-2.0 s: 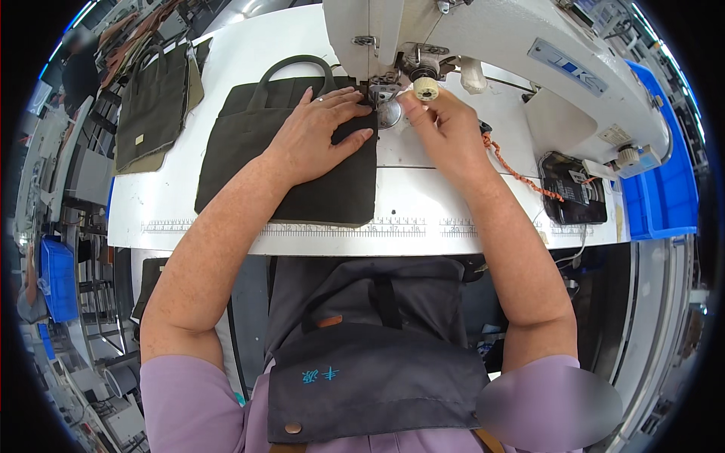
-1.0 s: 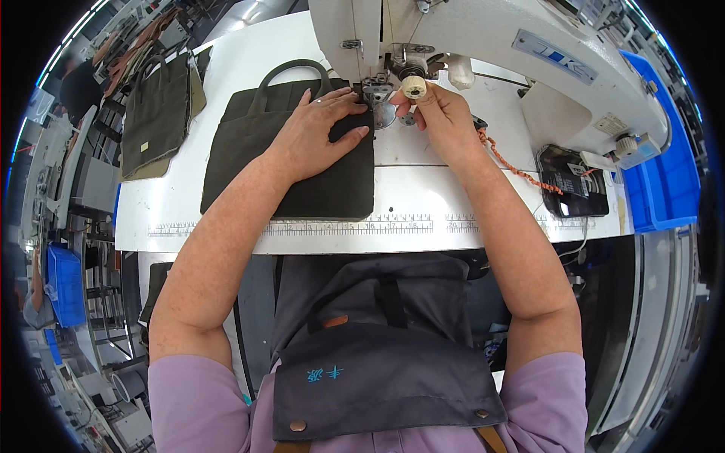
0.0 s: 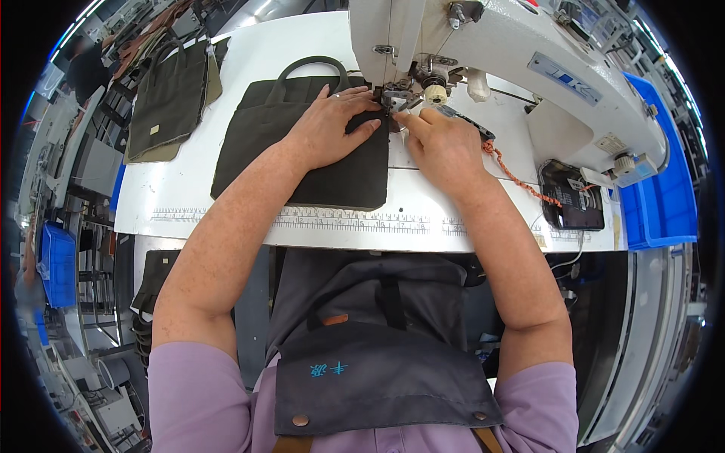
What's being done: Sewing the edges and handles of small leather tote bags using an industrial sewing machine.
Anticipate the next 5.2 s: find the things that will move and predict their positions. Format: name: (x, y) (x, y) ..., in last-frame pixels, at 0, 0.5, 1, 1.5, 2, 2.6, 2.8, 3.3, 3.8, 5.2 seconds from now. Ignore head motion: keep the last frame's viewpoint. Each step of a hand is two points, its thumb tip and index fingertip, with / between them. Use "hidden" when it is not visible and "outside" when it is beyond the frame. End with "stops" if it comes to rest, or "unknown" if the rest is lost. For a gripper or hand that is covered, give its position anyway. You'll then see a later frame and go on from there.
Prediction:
dark olive tote bag panel with handle: (302, 143) (305, 140) (307, 139) (309, 138) (306, 136) (309, 144) (308, 144) (308, 142) (307, 123) (314, 123)
left hand: (373, 126)/(374, 107) (369, 122)/(369, 105) (359, 183)/(365, 142) (351, 152)/(351, 144) (329, 172)/(365, 149) (357, 186)/(376, 142) (356, 188)/(383, 145) (363, 192)/(384, 146) (365, 167)/(386, 128) (360, 178)/(366, 171)
right hand: (413, 131)/(403, 122) (403, 142)/(399, 133) (383, 158)/(386, 138) (386, 157)/(387, 138) (387, 162)/(393, 149) (389, 163)/(402, 151) (392, 162)/(404, 144) (396, 161)/(396, 140) (396, 147)/(398, 126) (398, 174)/(388, 162)

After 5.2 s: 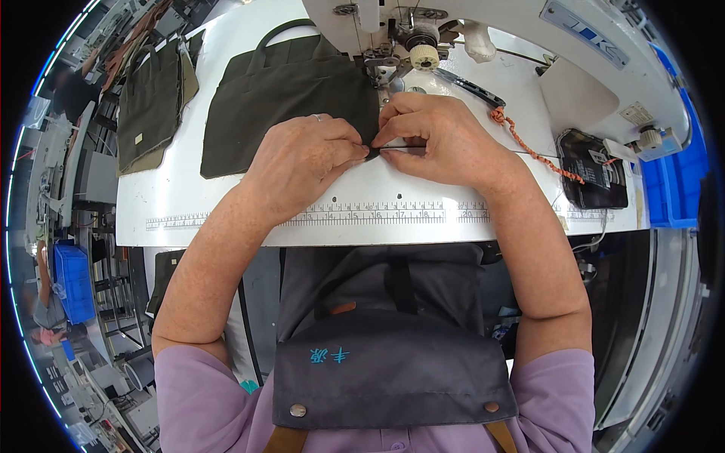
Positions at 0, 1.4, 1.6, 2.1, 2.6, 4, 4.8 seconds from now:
dark olive tote bag panel with handle: (292, 108) (289, 104) (288, 104) (288, 103) (288, 104) (287, 84) (284, 74)
left hand: (352, 162)/(358, 153) (351, 158)/(348, 147) (355, 159)/(347, 151) (354, 154)/(355, 152) (357, 150)/(361, 144) (336, 123)/(371, 115) (328, 93)/(365, 88)
right hand: (395, 153)/(382, 141) (382, 147)/(381, 138) (383, 142)/(380, 134) (381, 150)/(378, 131) (381, 144)/(379, 128) (394, 128)/(392, 114) (394, 121)/(392, 101)

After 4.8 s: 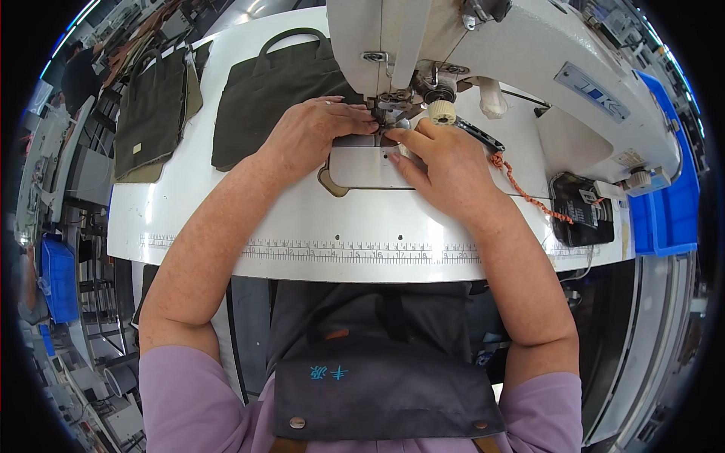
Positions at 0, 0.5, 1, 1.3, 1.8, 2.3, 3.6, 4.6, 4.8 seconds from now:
dark olive tote bag panel with handle: (292, 102) (279, 137) (281, 197) (287, 198) (305, 204) (299, 205) (306, 213) (300, 209) (307, 207)
left hand: (333, 125)/(370, 123) (346, 160)/(371, 129) (361, 171)/(377, 149) (364, 166)/(377, 140) (378, 158)/(382, 130) (377, 225)/(376, 171) (351, 286)/(365, 262) (277, 261)/(312, 231) (280, 286)/(312, 251)
right hand: (397, 159)/(396, 139) (396, 157)/(392, 136) (396, 152)/(391, 133) (399, 151)/(390, 130) (404, 150)/(402, 137) (403, 299)/(403, 287) (361, 292)/(366, 306) (377, 289)/(376, 283) (385, 291)/(380, 281)

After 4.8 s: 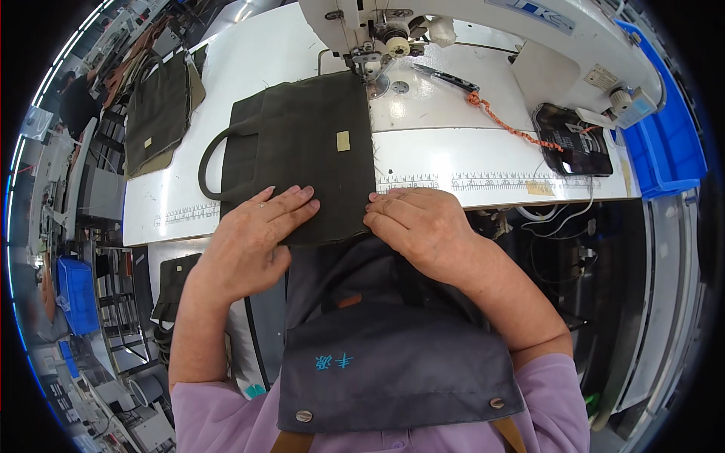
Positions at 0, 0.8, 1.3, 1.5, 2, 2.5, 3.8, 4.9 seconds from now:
dark olive tote bag panel with handle: (302, 156) (302, 140) (296, 100) (297, 85) (295, 82) (298, 83) (271, 105) (286, 166)
left hand: (284, 236)/(311, 197) (367, 163)/(374, 130) (354, 109)/(358, 94) (350, 90)/(352, 81) (348, 121)/(355, 103) (352, 134)/(364, 121) (341, 117)/(358, 97) (354, 126)/(358, 100)
right hand: (384, 230)/(377, 218) (392, 199)/(382, 190) (387, 142)/(387, 136) (383, 123)/(375, 117) (391, 110)/(381, 103) (393, 116)/(383, 113) (389, 102)/(375, 95) (388, 106)/(375, 98)

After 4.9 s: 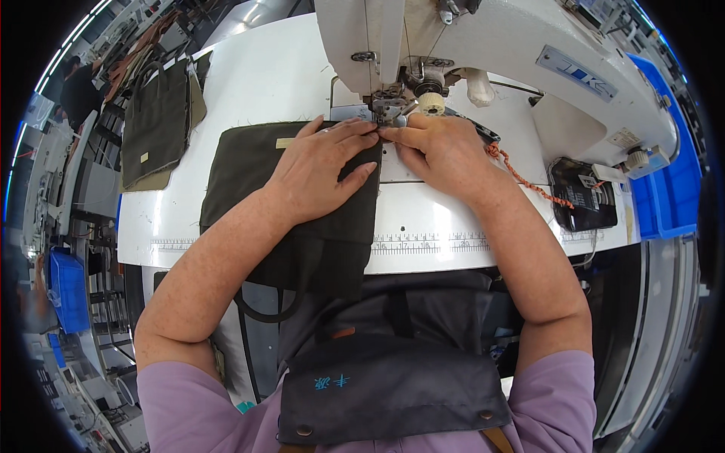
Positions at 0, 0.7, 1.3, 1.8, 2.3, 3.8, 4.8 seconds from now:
dark olive tote bag panel with handle: (291, 204) (301, 197) (301, 190) (299, 189) (299, 189) (300, 125) (296, 110)
left hand: (366, 167)/(372, 137) (373, 154)/(376, 128) (366, 222)/(365, 196) (349, 203)/(351, 200) (373, 214)/(368, 175) (369, 146)/(359, 116) (365, 156)/(369, 128)
right hand: (403, 147)/(390, 137) (402, 142)/(393, 130) (400, 184)/(395, 171) (402, 185)/(392, 168) (396, 197)/(390, 184) (404, 169)/(393, 152) (400, 161)/(397, 140)

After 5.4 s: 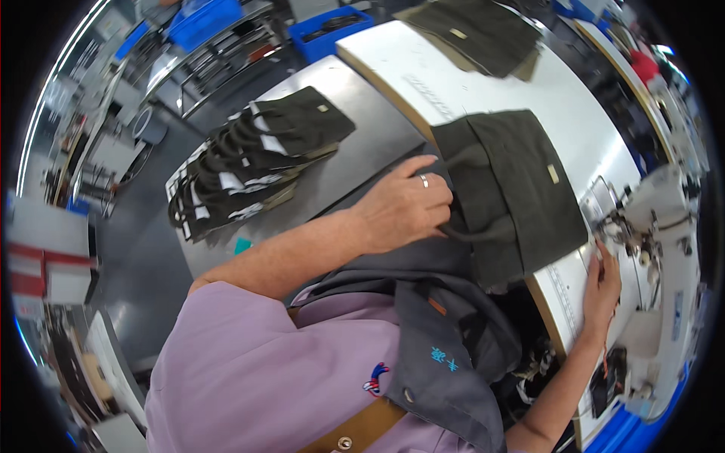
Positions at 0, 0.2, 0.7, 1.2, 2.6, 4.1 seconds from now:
dark olive tote bag panel with handle: (512, 195) (480, 204) (329, 134) (298, 119) (307, 92) (307, 92)
left hand: (432, 231)/(440, 219) (399, 244)/(391, 226) (239, 115)/(243, 139) (262, 109)/(265, 112) (501, 70)/(495, 49) (522, 49)/(514, 47)
right hand: (595, 257)/(598, 240) (598, 259)/(600, 243) (602, 263)/(603, 248) (588, 267)/(590, 256) (590, 268)/(594, 253) (583, 250)/(587, 232)

